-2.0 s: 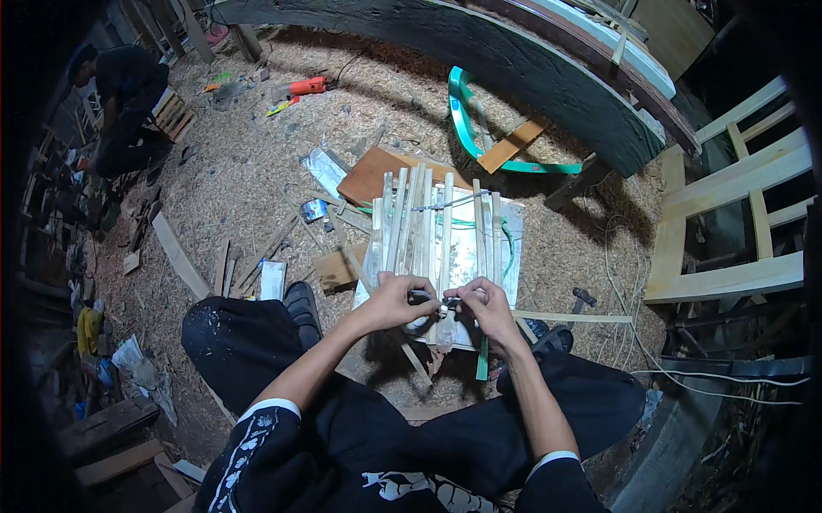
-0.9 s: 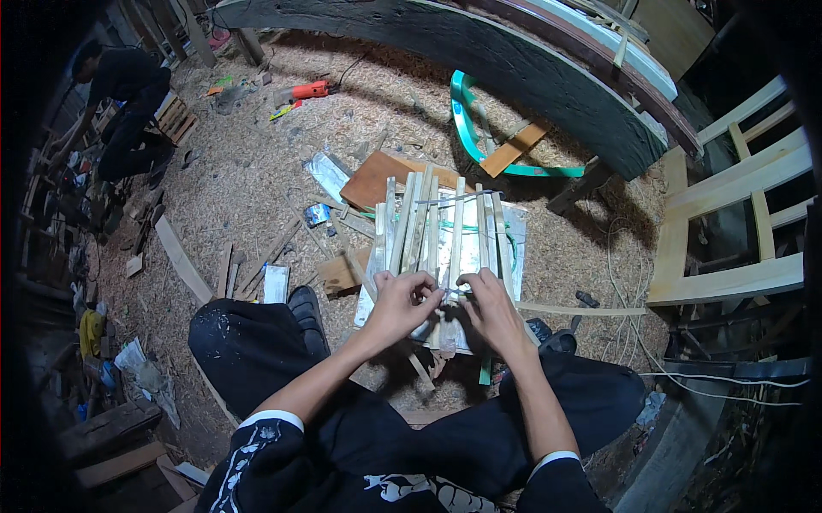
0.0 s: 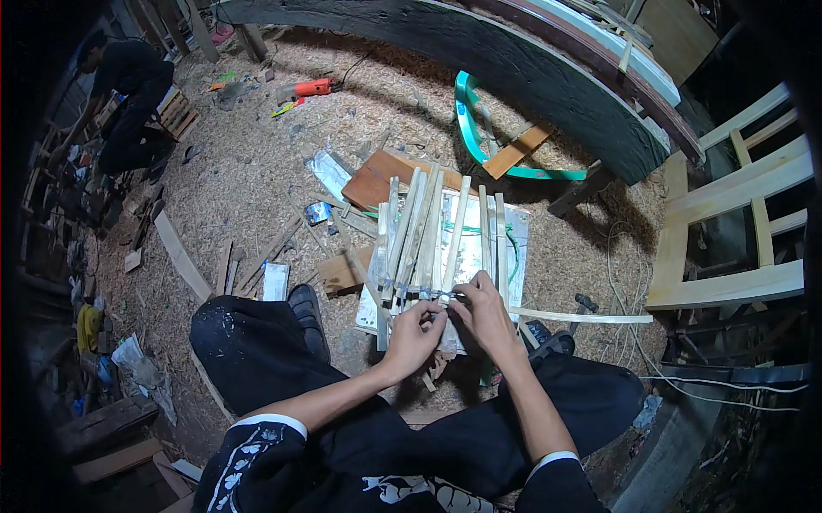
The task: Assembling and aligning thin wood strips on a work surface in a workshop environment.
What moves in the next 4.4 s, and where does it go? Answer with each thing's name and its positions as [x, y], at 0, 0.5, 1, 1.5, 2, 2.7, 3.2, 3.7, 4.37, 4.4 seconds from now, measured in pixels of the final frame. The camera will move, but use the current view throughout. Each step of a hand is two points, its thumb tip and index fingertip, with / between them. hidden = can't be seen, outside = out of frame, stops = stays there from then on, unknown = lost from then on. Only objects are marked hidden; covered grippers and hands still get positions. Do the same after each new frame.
long flat flexible wood slat: [561, 317] [558, 324] [557, 328] [547, 334] [549, 333] [540, 342] [535, 343] [532, 342] [538, 336] [538, 335]
left hand: [444, 315]/[440, 312] [432, 310]/[431, 305] [435, 313]/[436, 300] [428, 302]/[434, 306] [428, 300]/[432, 304] [433, 313]/[433, 295] [439, 309]/[431, 289] [442, 308]/[432, 293] [426, 311]/[423, 307] [424, 310]/[421, 305]
right hand: [455, 304]/[458, 291] [458, 300]/[457, 291] [455, 296]/[454, 288] [457, 296]/[456, 288] [455, 300]/[455, 294] [447, 306]/[450, 296] [449, 299]/[446, 292] [446, 287]/[449, 286] stops

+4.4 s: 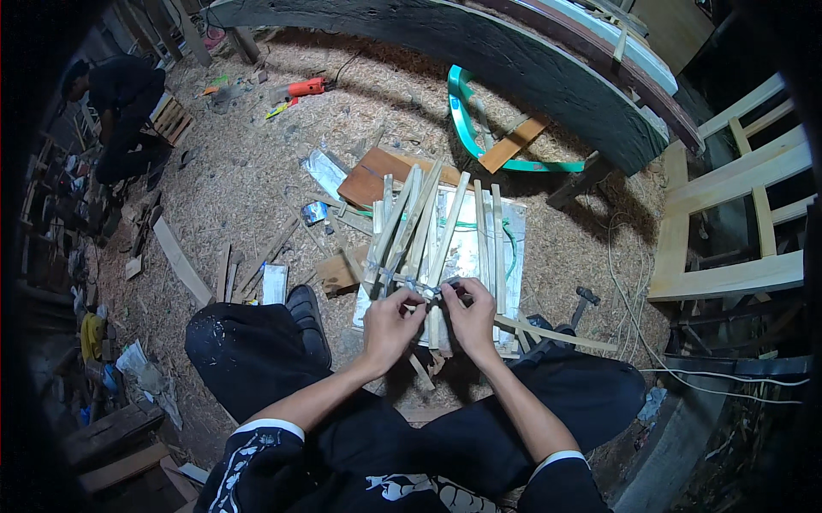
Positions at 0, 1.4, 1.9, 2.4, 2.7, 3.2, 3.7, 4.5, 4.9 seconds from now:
left hand: [420, 308]/[417, 303] [415, 292]/[408, 277] [425, 284]/[421, 268] [422, 284]/[408, 274] [423, 279]/[406, 275] [418, 280]/[416, 269] [424, 306]/[422, 293] stops
right hand: [446, 286]/[450, 286] [451, 290]/[456, 291] [442, 287]/[441, 279] [432, 288]/[432, 284] [429, 294]/[428, 286] [433, 293]/[432, 288] [435, 297]/[432, 294] stops

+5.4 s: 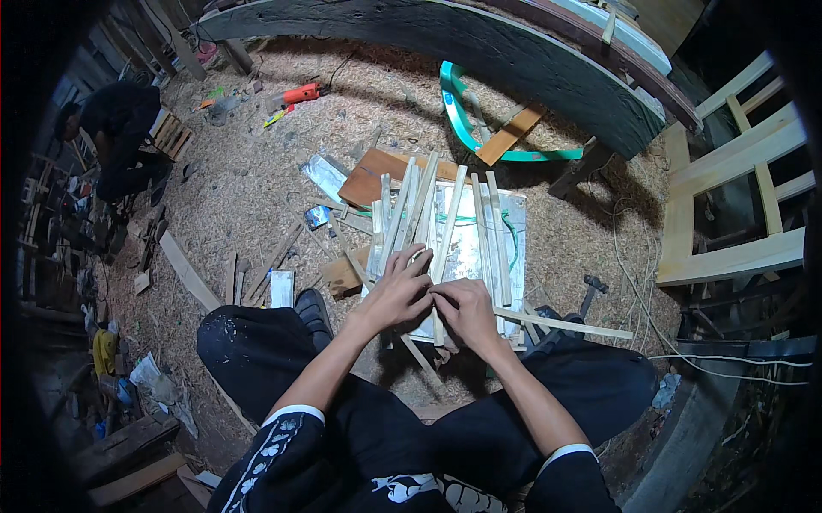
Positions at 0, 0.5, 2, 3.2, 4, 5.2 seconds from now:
left hand: [428, 301]/[428, 285] [431, 301]/[428, 290] [428, 296]/[429, 282] [423, 296]/[430, 284] [430, 294]/[433, 283] [421, 285]/[425, 273]

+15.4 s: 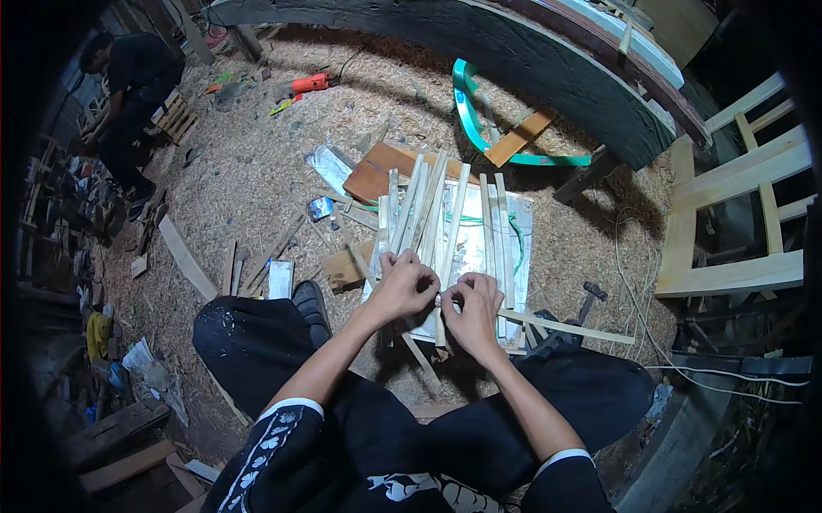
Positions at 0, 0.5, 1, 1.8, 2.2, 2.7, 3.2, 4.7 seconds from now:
long flat flexible wood slat: [551, 324] [550, 324] [550, 323] [550, 323] [549, 323] [549, 324] [548, 323] [571, 310]
gray binding cord: [439, 294] [439, 294] [439, 295] [437, 294] [439, 296] [440, 296] [440, 297] [453, 305]
left hand: [434, 290]/[432, 285] [431, 291]/[432, 282] [428, 284]/[428, 275] [430, 291]/[427, 281] [432, 294]/[432, 280] [434, 295]/[432, 283] [431, 292]/[430, 279] [432, 294]/[437, 264]
right hand: [446, 298]/[451, 298] [445, 300]/[450, 298] [448, 309]/[453, 305] [435, 305]/[447, 301] [441, 304]/[448, 303] [440, 309]/[447, 310] [442, 312]/[448, 310] [471, 305]/[472, 300]

